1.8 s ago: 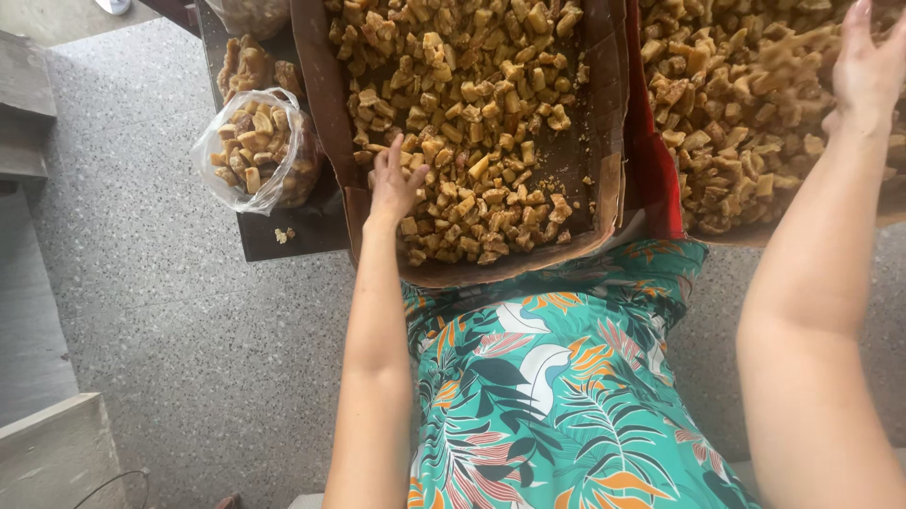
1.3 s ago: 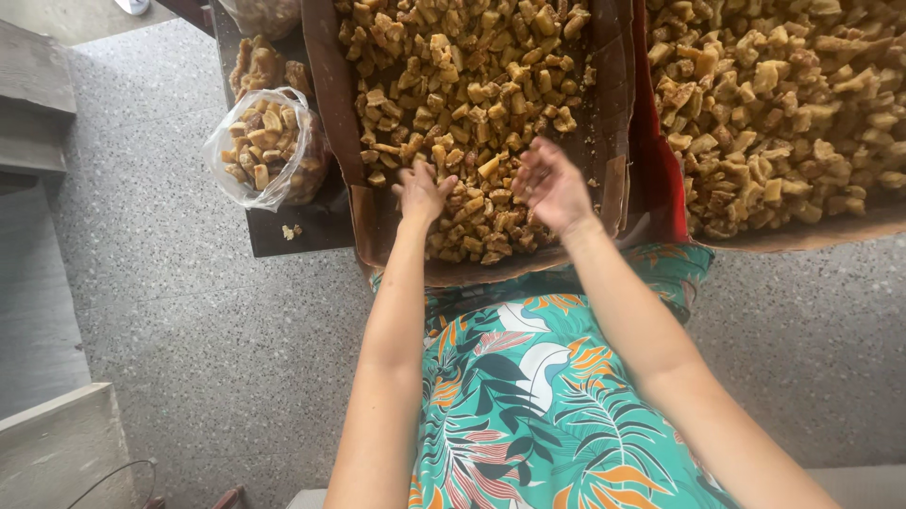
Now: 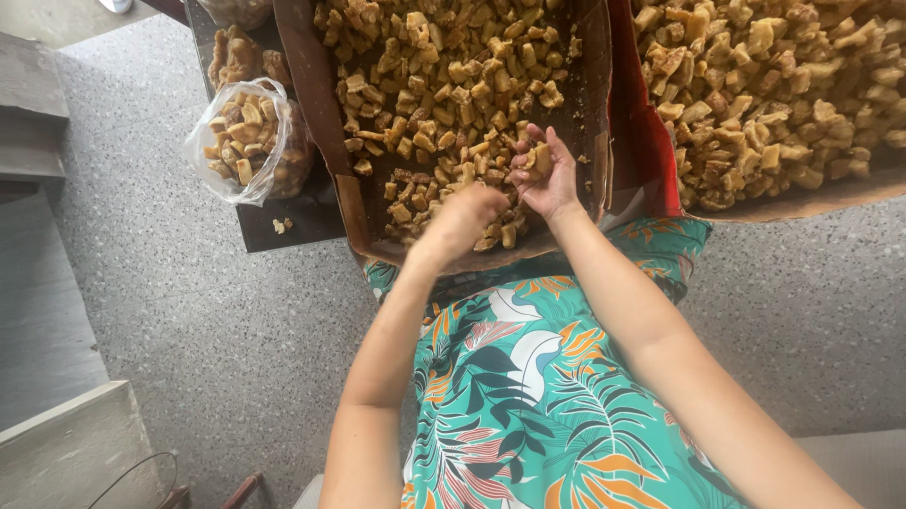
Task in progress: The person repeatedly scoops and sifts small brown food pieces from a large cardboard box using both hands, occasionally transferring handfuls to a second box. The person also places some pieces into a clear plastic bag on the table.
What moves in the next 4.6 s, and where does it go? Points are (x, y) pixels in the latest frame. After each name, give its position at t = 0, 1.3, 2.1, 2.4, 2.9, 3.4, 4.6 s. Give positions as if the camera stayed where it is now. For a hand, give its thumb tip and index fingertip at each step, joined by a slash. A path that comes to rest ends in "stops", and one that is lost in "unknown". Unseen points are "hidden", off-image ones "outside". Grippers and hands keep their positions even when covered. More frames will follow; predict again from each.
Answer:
handful of brown food pieces: (534, 161) (523, 169) (528, 170) (545, 165) (520, 163) (514, 162) (517, 170)
small brown food piece: hidden (436, 194) (206, 160) hidden hidden hidden hidden
left hand: (490, 214)/(505, 198) (425, 191)/(434, 186) (219, 157)/(205, 151) (406, 181)/(404, 161) (470, 208)/(461, 178) (518, 191)/(519, 150) (442, 188)/(442, 170)
right hand: (552, 129)/(531, 129) (548, 137)/(529, 139) (553, 140)/(532, 140) (566, 133)/(538, 135) (558, 135)/(525, 135) (561, 134)/(514, 136) (531, 155)/(523, 142)

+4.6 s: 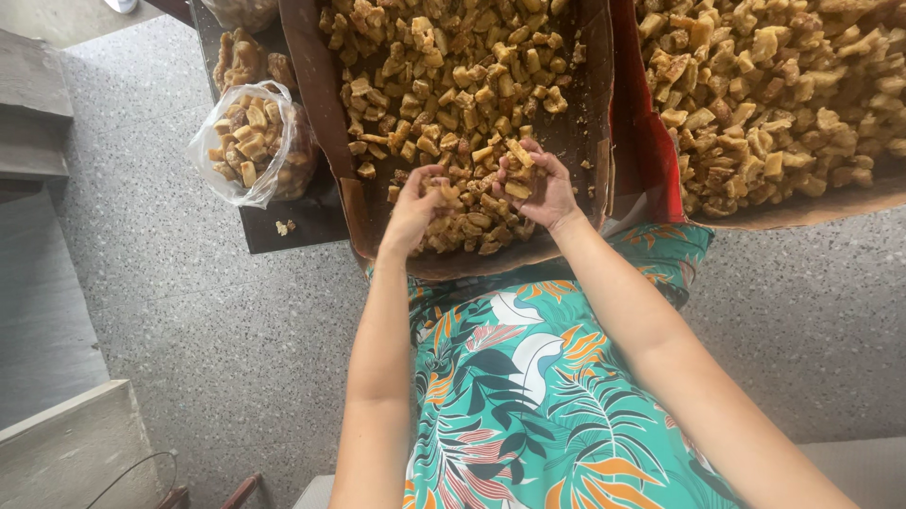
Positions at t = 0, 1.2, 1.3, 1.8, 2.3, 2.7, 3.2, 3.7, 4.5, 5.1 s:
handful of brown food pieces: (520, 171) (523, 166) (522, 166) (530, 167) (525, 173) (545, 162) hidden hidden hidden hidden
handful of brown food pieces: hidden hidden hidden hidden hidden hidden hidden hidden (526, 184) (532, 163)
left hand: (445, 188)/(445, 169) (461, 183)/(459, 158) (475, 199)/(476, 169) (451, 184)/(451, 172) (478, 161)/(480, 144) (427, 222)/(412, 197) (428, 238)/(413, 205) (459, 262)/(430, 204) (522, 169)/(523, 145) (526, 240)/(512, 193)
right hand: (534, 156)/(526, 143) (541, 142)/(525, 129) (548, 141)/(523, 128) (548, 141)/(525, 128) (547, 140)/(521, 132) (572, 118)/(544, 112) outside (538, 127)/(535, 117) (546, 138)/(504, 141) (573, 132)/(530, 128)

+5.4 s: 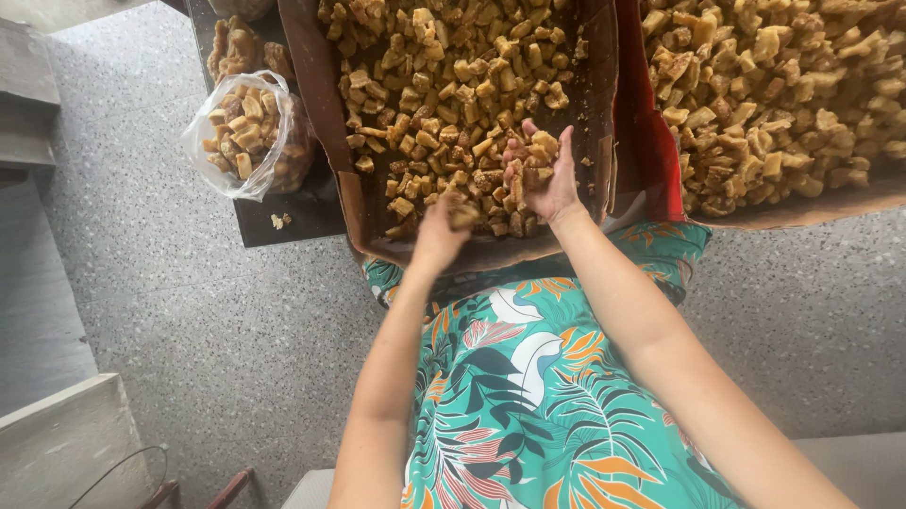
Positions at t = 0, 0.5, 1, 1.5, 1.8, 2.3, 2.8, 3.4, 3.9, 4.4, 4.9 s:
handful of brown food pieces: (532, 163) (508, 164) (509, 168) (508, 171) (513, 169) (505, 172) (511, 167) (792, 17) hidden hidden hidden
left hand: (469, 226)/(460, 195) (467, 177)/(468, 147) (468, 132)/(468, 126) (477, 125)/(480, 109) (490, 168)/(492, 141) (459, 144)/(468, 133) (435, 166)/(434, 151) (424, 170)/(411, 143) (474, 180)/(468, 150) (448, 198)/(445, 178) (431, 183)/(434, 179)
right hand: (574, 121)/(527, 119) (544, 128)/(502, 125) (545, 125)/(503, 128) (534, 131)/(488, 132) (533, 132)/(492, 133) (529, 135)/(484, 139) (534, 130)/(498, 131) outside (572, 138)/(570, 112) (496, 238)/(498, 186) (511, 242)/(499, 203)

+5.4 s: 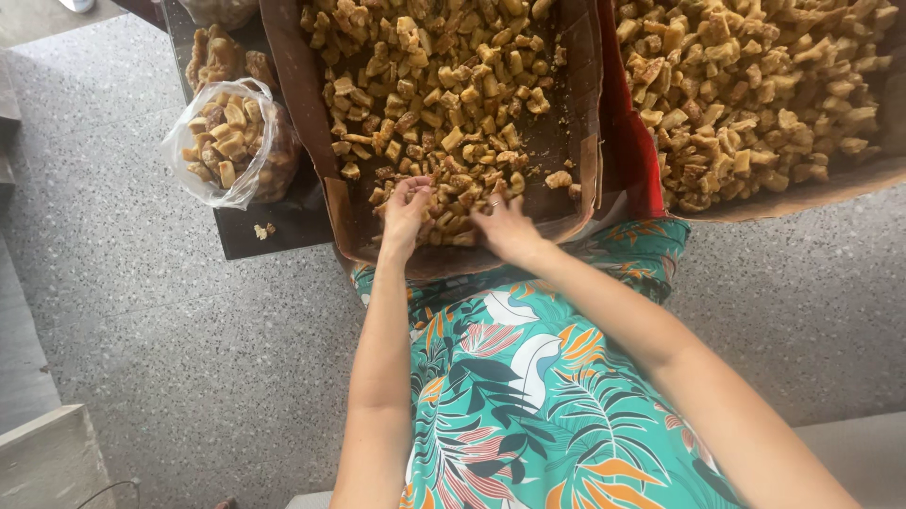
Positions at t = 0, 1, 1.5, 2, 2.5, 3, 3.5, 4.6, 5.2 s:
handful of brown food pieces: hidden (498, 172) (517, 152) (596, 94) (519, 155) (522, 166) (632, 98) (518, 174) (515, 175)
left hand: (428, 186)/(429, 180) (475, 161)/(481, 137) (464, 171)/(469, 158) (568, 205)/(576, 191) (495, 177)/(486, 157) (424, 187)/(423, 176) (485, 189)/(480, 182) (455, 203)/(452, 174) (436, 198)/(439, 178)
right hand: (493, 241)/(474, 210) (517, 140)/(479, 133) (548, 114)/(512, 113) (642, 56)/(600, 49) (556, 120)/(522, 113) (547, 126)/(520, 128) (677, 65)/(642, 51) (539, 138)/(506, 139) (537, 139)/(504, 142)

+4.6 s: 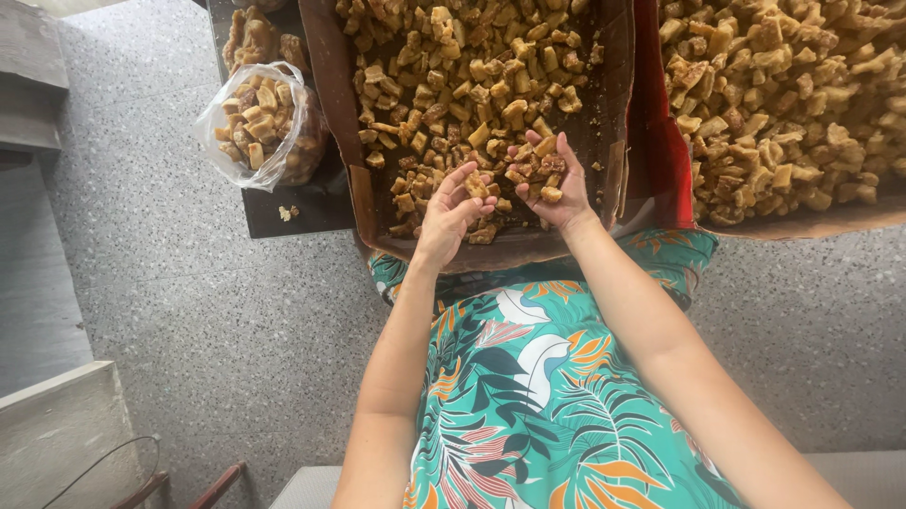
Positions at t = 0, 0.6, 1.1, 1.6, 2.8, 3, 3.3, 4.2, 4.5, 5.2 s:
handful of brown food pieces: (541, 170) (537, 170) (532, 173) (529, 176) (828, 42) hidden hidden hidden hidden hidden
handful of brown food pieces: hidden hidden hidden hidden hidden hidden hidden (506, 149) (486, 180) (525, 182)
left hand: (475, 194)/(473, 165) (456, 188)/(461, 168) (447, 198)/(453, 173) (443, 197)/(445, 177) (426, 197)/(403, 168) (448, 186)/(440, 165) (436, 94)/(433, 74) (484, 178)/(494, 146) (469, 196)/(462, 170) (474, 187)/(463, 179)
right hand: (565, 134)/(531, 133) (563, 135)/(530, 135) (560, 137)/(523, 133) (554, 139)/(517, 137) outside (810, 1)/outside (614, 32)/outside (512, 172)/(498, 139) (513, 190)/(506, 149) (556, 150)/(517, 145)

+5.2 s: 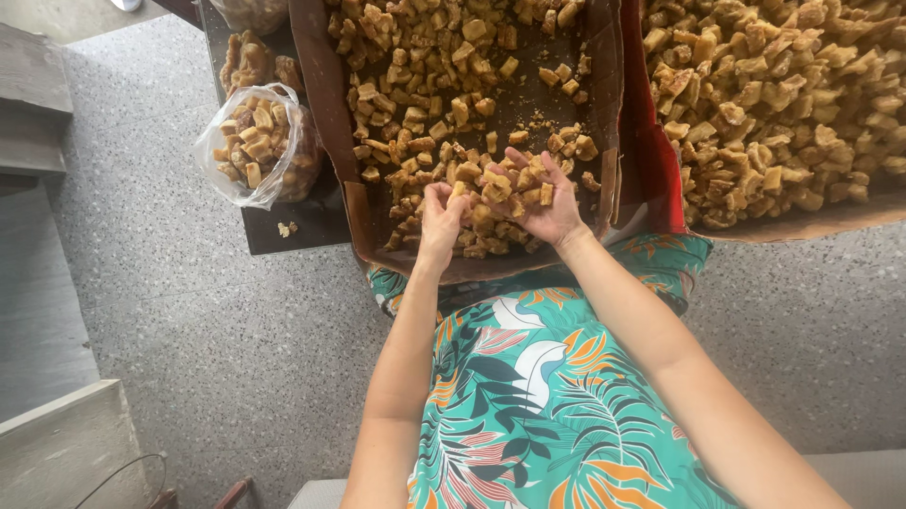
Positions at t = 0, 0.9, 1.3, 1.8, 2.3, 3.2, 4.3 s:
handful of brown food pieces: (517, 187) (494, 202) (489, 202) (494, 194) (525, 192) (505, 204) (503, 203)
left hand: (467, 193)/(457, 186) (492, 196)/(475, 182) (458, 174)/(470, 171) (492, 199)/(479, 181) (475, 187)/(471, 176) (474, 182)/(484, 171) (466, 188)/(476, 183)
right hand: (546, 154)/(508, 151) (498, 201)/(484, 194) (501, 199)/(494, 186) (498, 201)/(496, 190) (557, 157)/(518, 149) (517, 178)/(499, 178) (509, 194)/(493, 173)

